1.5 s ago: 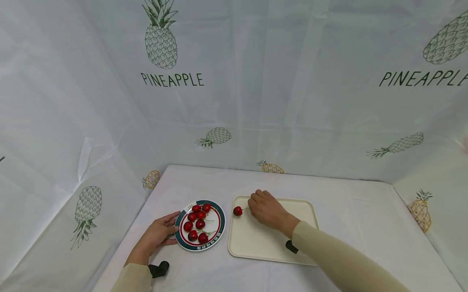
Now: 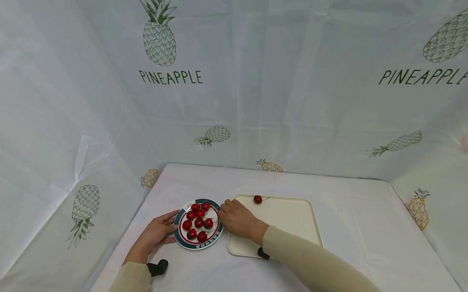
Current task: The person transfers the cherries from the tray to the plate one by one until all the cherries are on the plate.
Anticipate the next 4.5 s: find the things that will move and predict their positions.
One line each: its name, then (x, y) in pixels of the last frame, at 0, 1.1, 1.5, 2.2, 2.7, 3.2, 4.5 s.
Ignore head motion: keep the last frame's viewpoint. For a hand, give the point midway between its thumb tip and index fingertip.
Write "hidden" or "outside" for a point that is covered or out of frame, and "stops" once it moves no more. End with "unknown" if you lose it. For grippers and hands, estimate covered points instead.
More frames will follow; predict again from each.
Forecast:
right hand: (223, 220) (225, 221) (246, 205) (274, 197) (272, 200) (273, 201) (269, 201)

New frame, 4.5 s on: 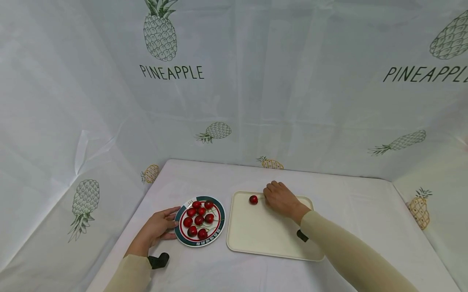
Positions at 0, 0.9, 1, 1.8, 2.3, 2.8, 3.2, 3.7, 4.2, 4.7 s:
red cherry with stem: (254, 200) (247, 203) (245, 203) (228, 206) (217, 207) (214, 210) stops
right hand: (269, 199) (263, 202) (261, 202) (243, 205) (231, 207) (228, 212) (226, 213) (226, 213) (226, 213) (229, 209)

